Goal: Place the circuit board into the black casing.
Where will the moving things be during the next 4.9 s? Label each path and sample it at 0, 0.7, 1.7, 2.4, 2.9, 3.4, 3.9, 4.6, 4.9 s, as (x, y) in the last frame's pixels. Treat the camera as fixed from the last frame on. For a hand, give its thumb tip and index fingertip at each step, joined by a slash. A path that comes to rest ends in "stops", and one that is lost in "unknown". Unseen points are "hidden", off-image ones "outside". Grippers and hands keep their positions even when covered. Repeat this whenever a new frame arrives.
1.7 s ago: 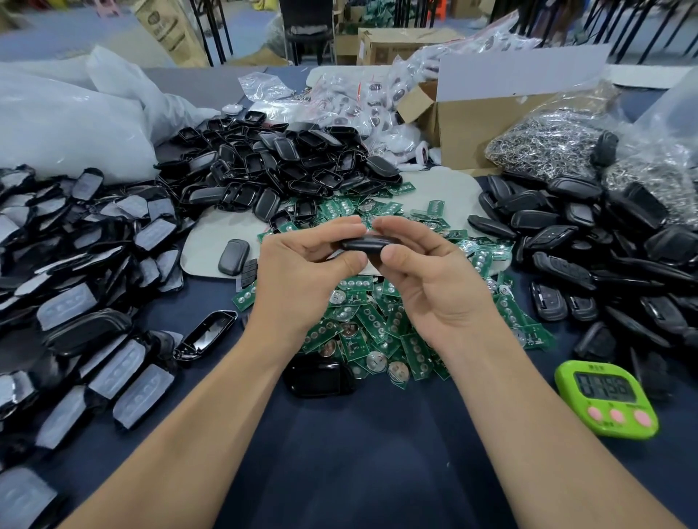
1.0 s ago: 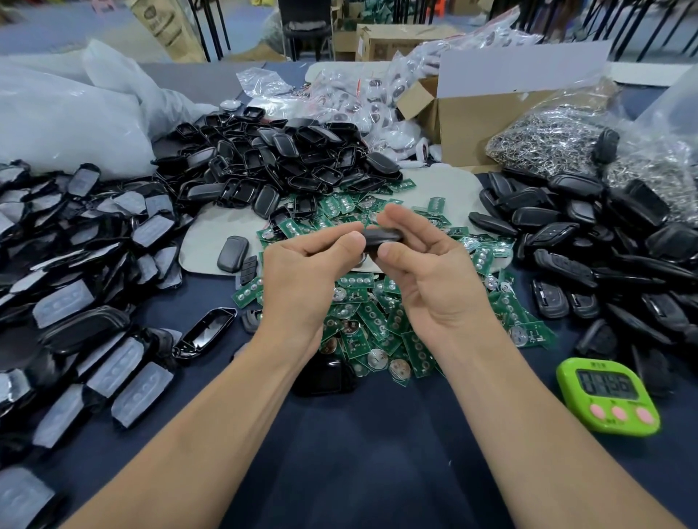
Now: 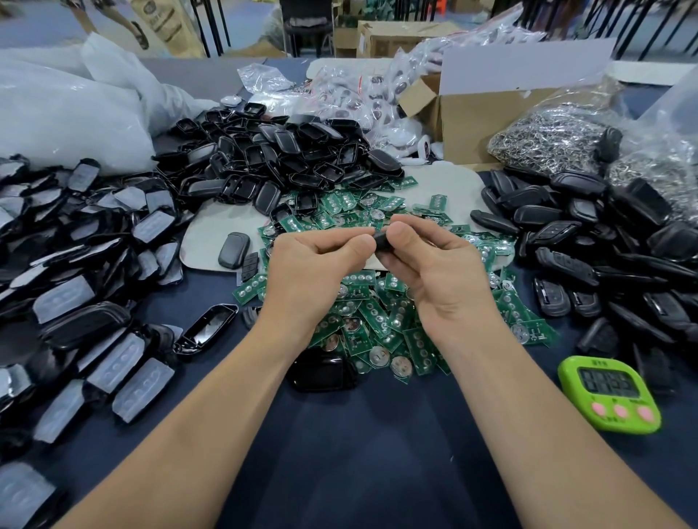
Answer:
assembled black key fob: (381, 239) (372, 240) (371, 246) (363, 234) (355, 248) (634, 161) hidden hidden hidden
black cover with grey button pad: hidden hidden hidden hidden hidden (346, 251) (340, 239) (275, 245) (275, 245)
black key fob casing: hidden hidden hidden hidden hidden (305, 202) (305, 202) (305, 202) (281, 210)
left hand: (370, 241)/(373, 225) (361, 241)/(366, 222) (358, 236)/(363, 223) (358, 231)/(370, 225) (348, 229)/(362, 224) (283, 207)/(303, 207) (270, 217)/(278, 195) (257, 217)/(256, 193) (251, 221)/(256, 196)
right hand: (393, 231)/(390, 221) (386, 247)/(382, 221) (376, 240)/(369, 232) (367, 248)/(363, 242) (354, 266)/(344, 256) (433, 205)/(426, 197) (343, 239)/(336, 239) (339, 202)/(321, 197) (314, 203)/(293, 203)

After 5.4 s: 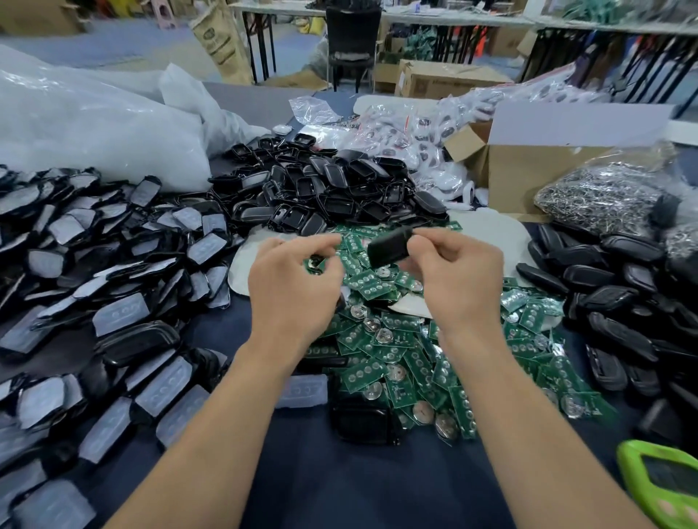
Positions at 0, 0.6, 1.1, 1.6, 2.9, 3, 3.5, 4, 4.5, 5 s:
black cover with grey button pad: (330, 286) (330, 286) hidden hidden hidden hidden hidden (308, 306) (381, 288) (417, 309)
black key fob casing: (389, 248) (351, 246) (356, 258) (383, 278) (391, 278) (393, 280) (384, 282) (268, 236) (326, 268) (383, 296)
green circuit board: hidden hidden (411, 263) (402, 265) (396, 284) (394, 284) (383, 286) (266, 234) (327, 269) (383, 287)
left hand: (336, 257)/(344, 232) (342, 240)/(358, 228) (340, 248)/(359, 242) (379, 295)/(389, 259) (384, 283)/(395, 262) (384, 283)/(395, 264) (381, 284)/(399, 270) (258, 239)/(268, 237) (327, 272)/(329, 267) (391, 304)/(402, 295)
right hand: (414, 241)/(402, 234) (390, 297)/(378, 268) (414, 272)/(404, 265) (407, 273)/(412, 268) (397, 280)/(409, 276) (392, 278)/(414, 276) (390, 285)/(389, 276) (309, 284)/(327, 298) (382, 288)/(389, 285) (411, 294)/(425, 301)

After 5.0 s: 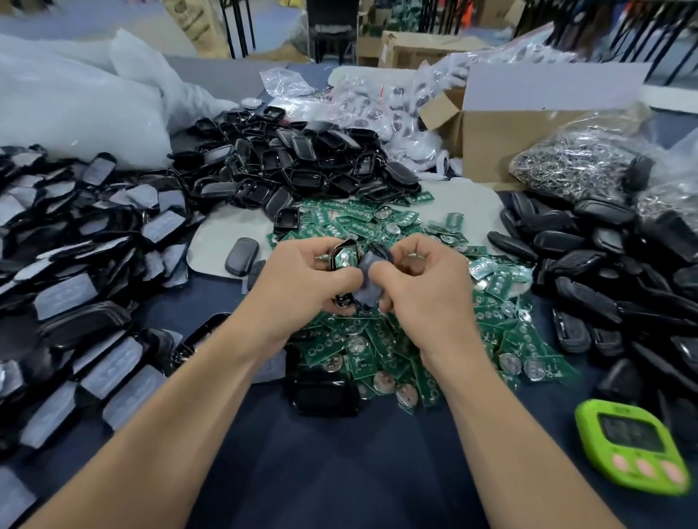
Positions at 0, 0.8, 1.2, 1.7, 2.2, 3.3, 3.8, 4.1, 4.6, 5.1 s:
black cover with grey button pad: (372, 276) (379, 263) (371, 261) (357, 261) (379, 251) (386, 230) (353, 237) (349, 242) (387, 233) (369, 243)
black key fob casing: (345, 267) (332, 258) (339, 260) (342, 266) (328, 261) (327, 250) (307, 240) (304, 242) (309, 268) (339, 254)
green circuit board: (346, 259) (332, 251) (340, 262) (335, 262) (329, 263) (326, 254) (306, 242) (304, 244) (309, 265) (339, 250)
left hand: (355, 276)/(365, 266) (347, 260)/(353, 252) (336, 250)/(360, 246) (346, 256)/(371, 246) (328, 250)/(354, 244) (374, 255)/(369, 217) (355, 235)/(353, 222) (339, 247)/(331, 254) (333, 211)/(364, 224) (338, 266)/(348, 221)
right hand: (372, 264)/(386, 270) (373, 281)/(370, 245) (363, 271)/(367, 242) (343, 285)/(349, 247) (360, 263)/(383, 235) (401, 232)/(373, 226) (374, 245)/(378, 242) (339, 274)/(362, 228) (374, 250)/(376, 233) (355, 275)/(364, 245)

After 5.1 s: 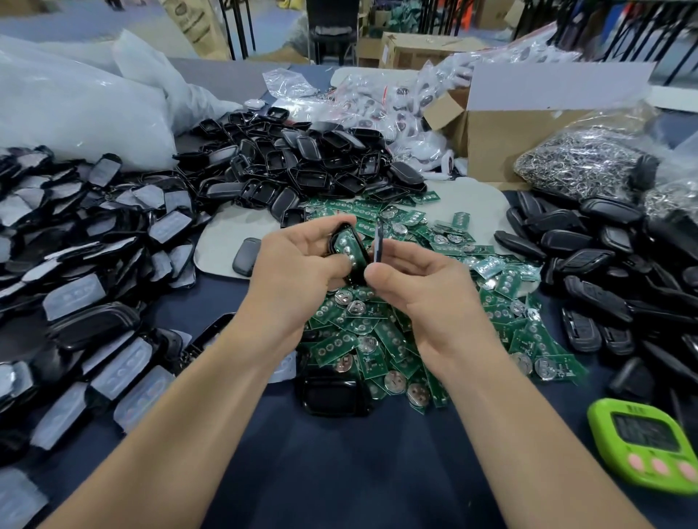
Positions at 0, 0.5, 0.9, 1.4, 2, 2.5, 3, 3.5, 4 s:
black cover with grey button pad: (378, 242) (370, 256) (369, 258) (365, 260) (364, 261) (367, 272) (360, 264) (377, 250) (378, 247)
black key fob casing: (348, 253) (360, 257) (362, 258) (360, 260) (359, 261) (363, 275) (357, 269) (376, 256) (378, 253)
left hand: (347, 265)/(357, 220) (355, 265)/(366, 228) (361, 270)/(371, 227) (363, 274)/(364, 230) (366, 264)/(363, 234) (352, 253)/(366, 247) (337, 236)/(350, 239) (368, 245)/(376, 234) (371, 244)/(377, 226)
right hand: (364, 274)/(373, 245) (358, 284)/(367, 253) (357, 288)/(368, 253) (354, 295)/(363, 263) (352, 297)/(355, 266) (362, 289)/(354, 249) (356, 285)/(358, 246) (379, 257)/(383, 233) (380, 256)/(388, 231)

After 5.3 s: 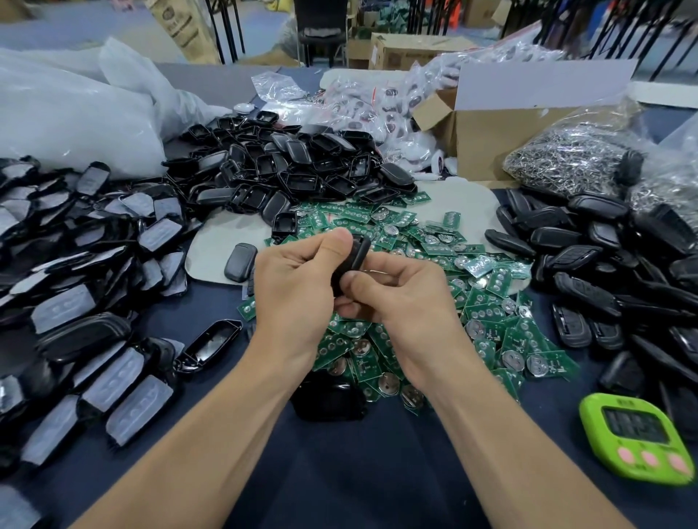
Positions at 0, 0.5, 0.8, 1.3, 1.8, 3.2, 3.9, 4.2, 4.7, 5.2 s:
black cover with grey button pad: (351, 262) (632, 196) hidden hidden hidden hidden hidden hidden hidden hidden
black key fob casing: (354, 264) (632, 198) hidden hidden hidden hidden hidden hidden hidden hidden
black key fob casing: (284, 225) (284, 225) (284, 225) (287, 211) (324, 220) (316, 252) (321, 246) (326, 249) (330, 251) (341, 250)
left hand: (340, 230)/(364, 249) (274, 211)/(296, 216) (234, 204)/(237, 191) (239, 218)/(242, 199) (332, 249)/(330, 209) (318, 233)/(324, 216) (315, 228)/(321, 221) (312, 228)/(316, 216) (308, 242)/(316, 235) (320, 245)/(329, 230)
right hand: (342, 280)/(337, 263) (435, 227)/(432, 211) (336, 231)/(324, 205) (293, 215)/(293, 235) (351, 231)/(329, 226) (366, 260)/(354, 256) (364, 236)/(342, 270) (363, 248)/(349, 254) (375, 262)/(369, 230) (366, 249)/(371, 242)

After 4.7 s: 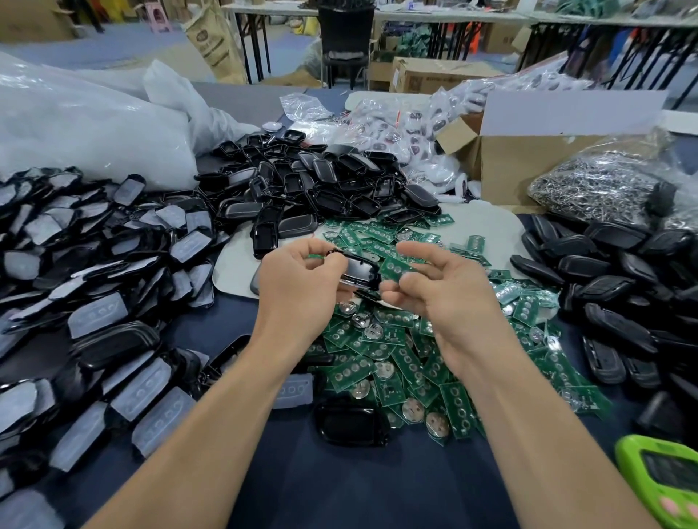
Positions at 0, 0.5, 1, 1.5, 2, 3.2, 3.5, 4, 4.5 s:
black key fob casing: (356, 270) (367, 271) (375, 274) (375, 275) (374, 276) (380, 277) (377, 275) (233, 221) (113, 218)
green circuit board: (395, 267) (385, 272) (380, 274) (377, 280) (373, 280) (382, 277) (380, 276) (237, 216) (113, 214)
black cover with grey insert: hidden hidden hidden hidden hidden hidden hidden (304, 295) (371, 294)
left hand: (335, 261)/(343, 254) (346, 264)/(356, 250) (357, 265)/(371, 252) (371, 282)/(374, 259) (369, 281)/(368, 261) (365, 274)/(381, 270) (366, 283)/(383, 271) (235, 225)/(232, 226) (118, 228)/(125, 228)
right hand: (400, 283)/(395, 252) (393, 270)/(398, 264) (391, 266)/(400, 270) (381, 274)/(393, 282) (380, 265)/(389, 271) (383, 286)/(374, 273) (383, 287)/(375, 285) (314, 286)/(295, 291) (202, 293)/(201, 280)

